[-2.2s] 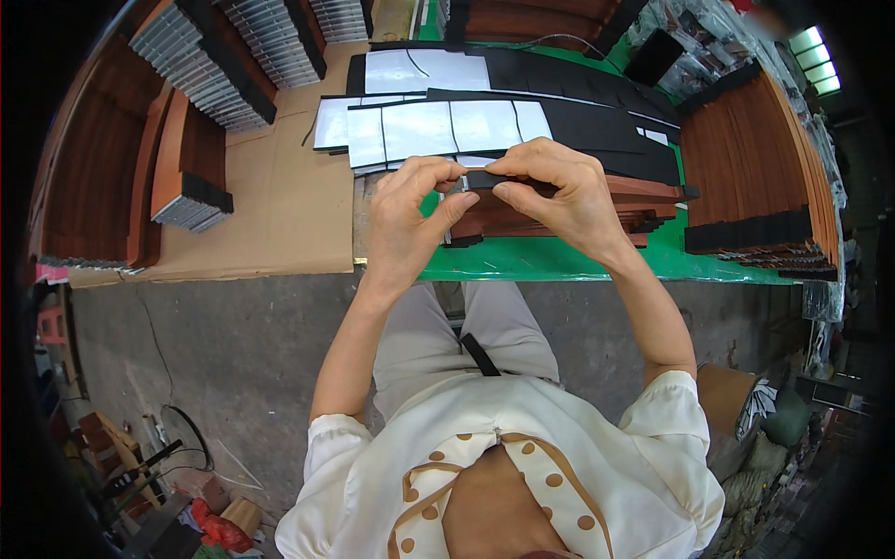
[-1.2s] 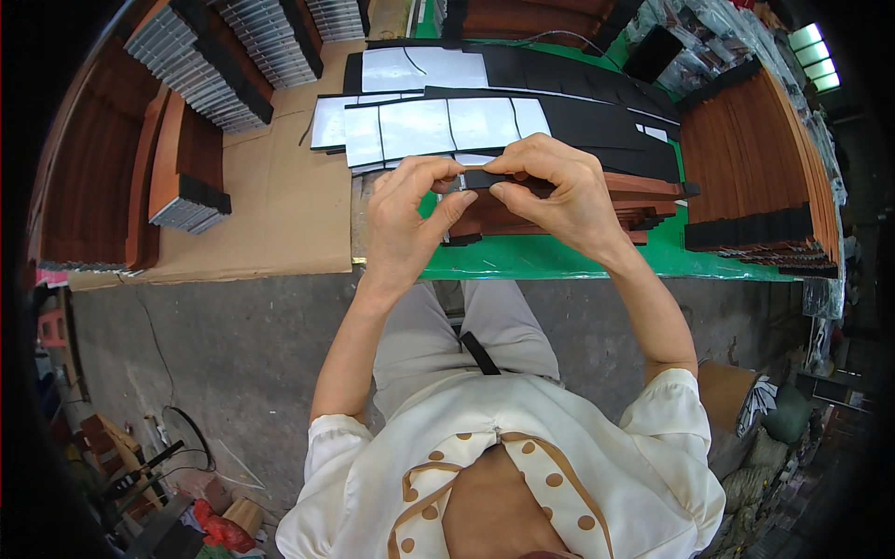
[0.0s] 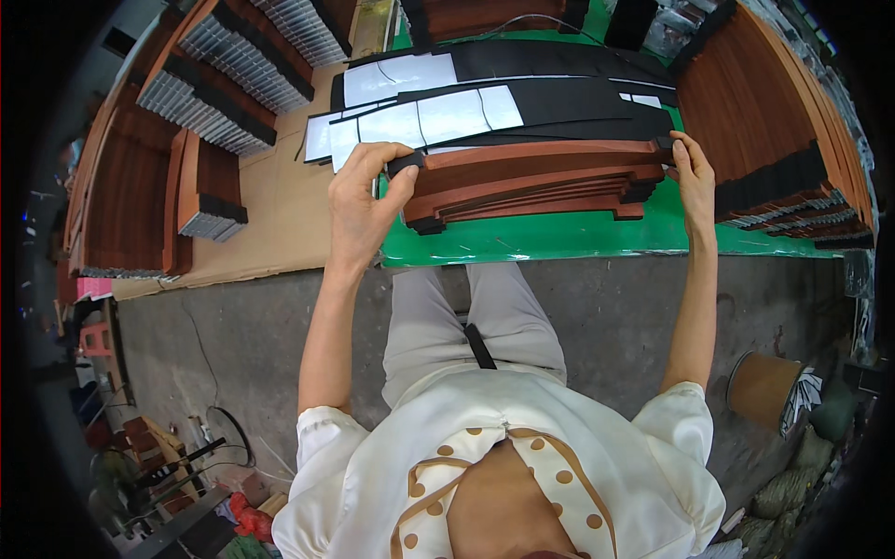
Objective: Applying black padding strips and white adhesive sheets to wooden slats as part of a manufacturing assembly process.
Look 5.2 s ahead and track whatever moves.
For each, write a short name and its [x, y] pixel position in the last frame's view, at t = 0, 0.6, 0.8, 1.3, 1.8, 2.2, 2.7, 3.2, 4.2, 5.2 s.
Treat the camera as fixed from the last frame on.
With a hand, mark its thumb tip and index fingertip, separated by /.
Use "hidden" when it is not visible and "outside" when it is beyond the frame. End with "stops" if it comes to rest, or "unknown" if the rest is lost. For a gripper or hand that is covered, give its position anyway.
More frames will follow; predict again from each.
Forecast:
curved wooden slat with black padding: [531, 154] [530, 156] [530, 158] [536, 166] [533, 173] [529, 207] hidden hidden hidden hidden
left hand: [411, 170]/[407, 154] [368, 171]/[376, 167] [373, 185]/[383, 176] [378, 185]/[361, 164] [396, 171]/[405, 188] [395, 216]/[373, 172] [391, 235]/[357, 172] [363, 196]/[382, 167] [355, 198]/[381, 169] [426, 260]/[404, 163]
right hand: [678, 143]/[670, 134] [679, 144]/[671, 136] [683, 153]/[682, 139] [673, 167]/[668, 159] [667, 158]/[643, 171] [665, 201]/[652, 158] [659, 200]/[648, 157] [671, 175]/[643, 156] [686, 181]/[658, 163] [673, 180]/[649, 166]

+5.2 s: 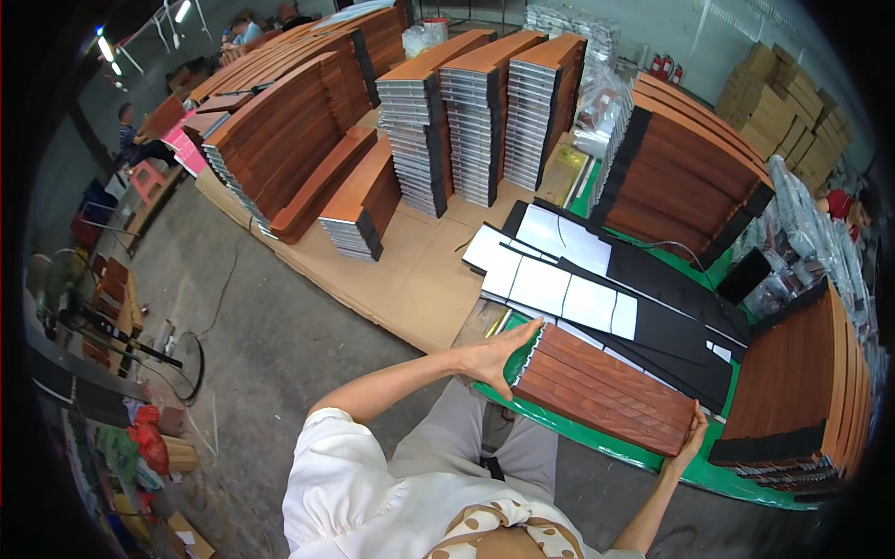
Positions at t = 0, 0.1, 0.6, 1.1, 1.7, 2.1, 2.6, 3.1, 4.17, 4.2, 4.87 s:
stack of curved wooden slats: [610, 387] [609, 388] [611, 389] [611, 386] [619, 393] [470, 316] [271, 348] [256, 282] [378, 156] stops
left hand: [505, 400]/[537, 319] [506, 401]/[539, 320] [513, 403]/[542, 322] [514, 402]/[548, 317] [505, 401]/[540, 310] [340, 344]/[351, 250] [175, 386]/[200, 357] [175, 367]/[206, 349] [312, 180]/[325, 206] [314, 180]/[325, 206] [318, 184]/[331, 214]
right hand: [708, 424]/[696, 406] [709, 423]/[696, 405] [711, 420]/[699, 403] [711, 419]/[699, 399] [715, 418]/[722, 391] [664, 302]/[633, 320] [393, 221]/[384, 265] [296, 141]/[311, 176] [385, 95]/[409, 101] [384, 94]/[409, 102] [388, 87]/[408, 108]

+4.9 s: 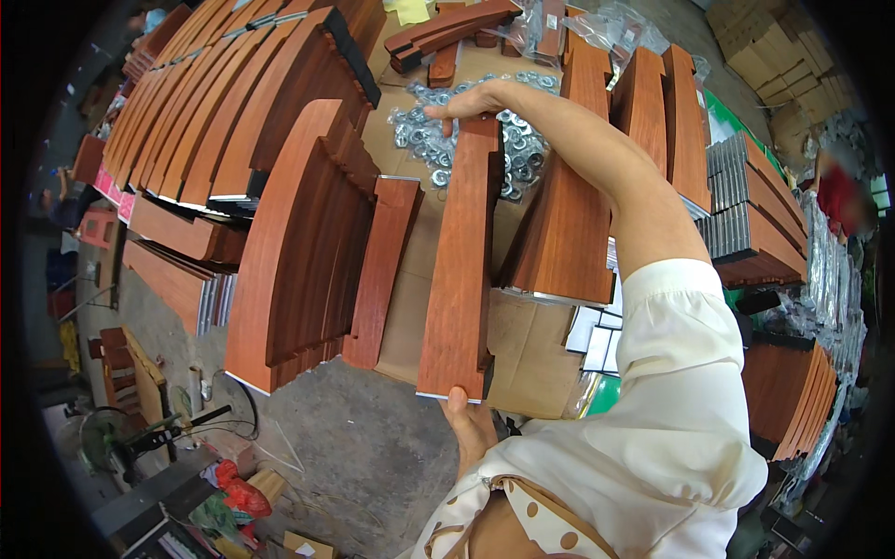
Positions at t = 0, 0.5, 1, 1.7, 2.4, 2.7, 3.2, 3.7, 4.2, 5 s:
stack of curved wooden slats: [461, 261] [474, 304] [476, 327] [482, 330] [467, 267] [472, 269] [483, 262] [481, 249] stops
left hand: [459, 393]/[442, 362] [462, 386]/[438, 354] [462, 373]/[435, 346] [450, 383]/[437, 353] [433, 348]/[449, 342] [439, 347]/[459, 345] [444, 341]/[460, 337] [441, 337]/[460, 333] [378, 370]/[362, 362] [365, 336]/[370, 328]
right hand: [420, 117]/[449, 135] [494, 72]/[475, 108] [651, 223]/[592, 228] [697, 349]/[654, 330] [476, 363]/[467, 356] [477, 359]/[469, 351] [480, 355]/[471, 346] [482, 354]/[474, 347] [462, 383]/[455, 378] [389, 313]/[384, 314]

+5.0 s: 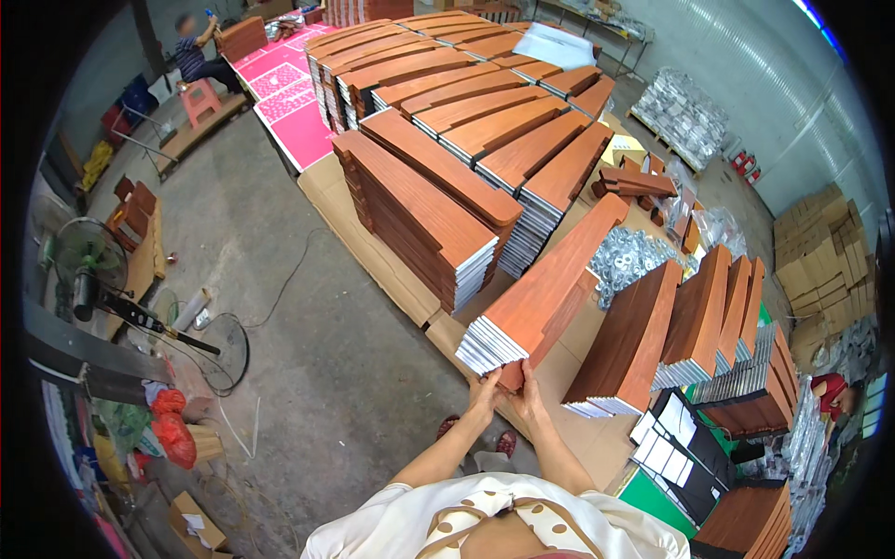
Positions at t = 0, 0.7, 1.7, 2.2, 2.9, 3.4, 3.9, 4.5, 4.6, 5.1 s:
small pile of round-ended wooden slats: [551, 333] [556, 329] [551, 359] stops
left hand: [499, 368]/[490, 366] [520, 377]/[513, 367] [520, 420]/[509, 413] [513, 421]/[485, 409] [495, 439]/[455, 418] [472, 468]/[436, 452] [472, 477]/[437, 460] [448, 469]/[424, 454] [440, 466]/[418, 451] [416, 449]/[401, 436]
right hand: [527, 359]/[510, 360] [537, 362]/[523, 362] [528, 400]/[518, 400] [524, 420]/[525, 417] [702, 357]/[714, 362] [716, 418]/[740, 429] [727, 456]/[747, 475] [692, 464]/[760, 483] [702, 421]/[772, 434] [688, 326]/[701, 274]

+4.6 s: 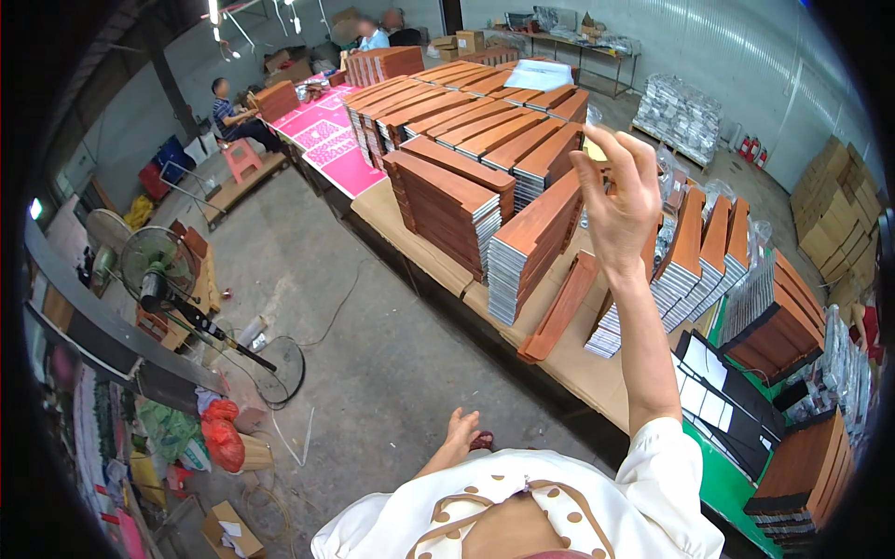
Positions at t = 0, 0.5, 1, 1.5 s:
left hand: [479, 414]/[460, 410] [457, 401]/[444, 398] [444, 402]/[435, 398] [454, 397]/[447, 392]
right hand: [566, 164]/[580, 132] [538, 132]/[540, 116] [553, 183]/[565, 171] [567, 269]/[572, 245]

